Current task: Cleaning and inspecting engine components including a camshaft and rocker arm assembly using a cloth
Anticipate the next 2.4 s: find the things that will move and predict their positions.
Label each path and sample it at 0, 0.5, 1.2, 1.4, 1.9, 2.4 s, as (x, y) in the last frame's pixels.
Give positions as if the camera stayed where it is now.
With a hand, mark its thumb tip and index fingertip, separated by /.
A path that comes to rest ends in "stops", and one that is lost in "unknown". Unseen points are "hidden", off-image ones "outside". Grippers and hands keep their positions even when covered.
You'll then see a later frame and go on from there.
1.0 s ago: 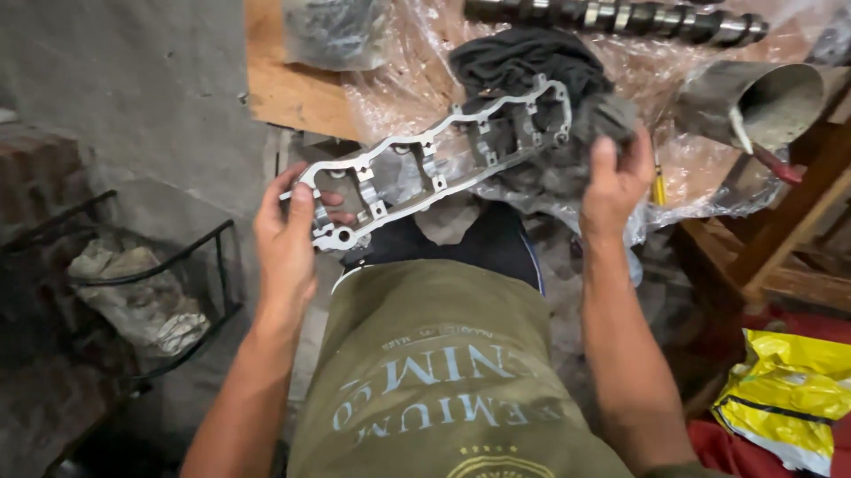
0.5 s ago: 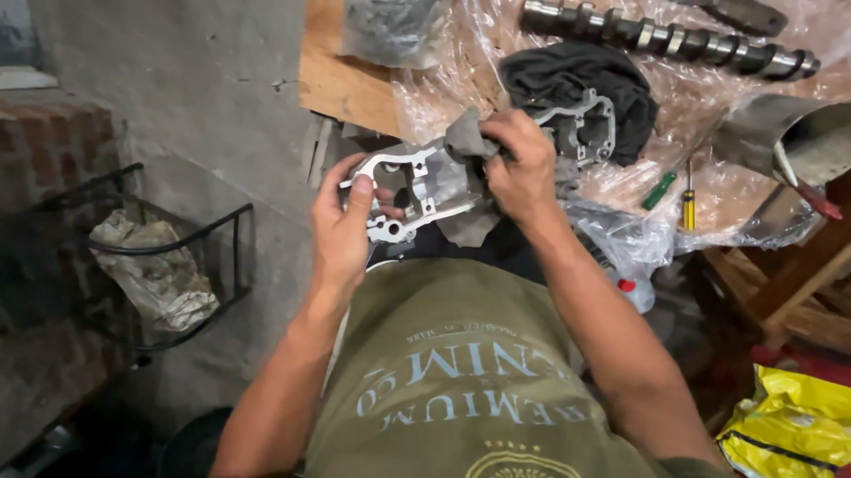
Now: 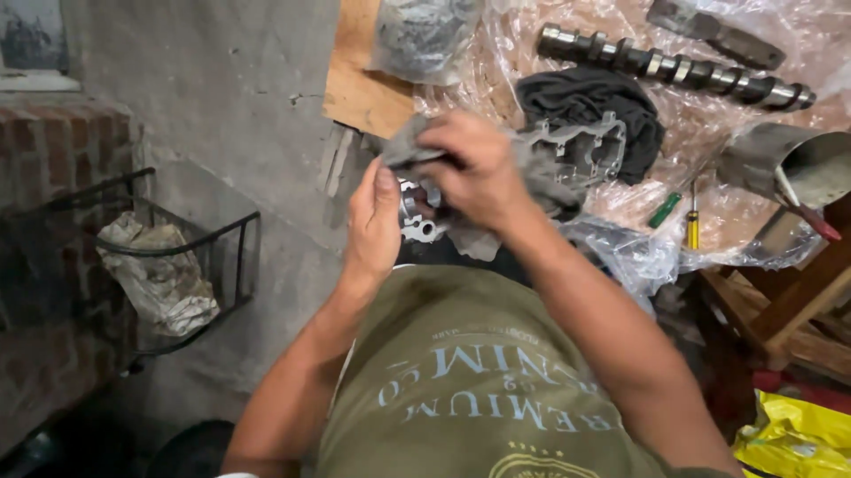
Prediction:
aluminum camshaft carrier frame: (521, 162) (535, 164) (489, 174) (492, 170) (541, 157) (532, 148)
grey cleaning rag: (439, 157) (456, 156) (599, 199) (583, 208) stops
left hand: (381, 174)/(395, 147) (409, 180)/(421, 150) (415, 178)/(388, 139) (426, 179)/(402, 133) (430, 134)/(417, 112) (427, 112)/(415, 104)
right hand: (413, 161)/(414, 145) (448, 163)/(464, 142) (628, 176)/(662, 161) (606, 151)/(637, 125) (671, 160)/(704, 145) (649, 157)/(680, 145)

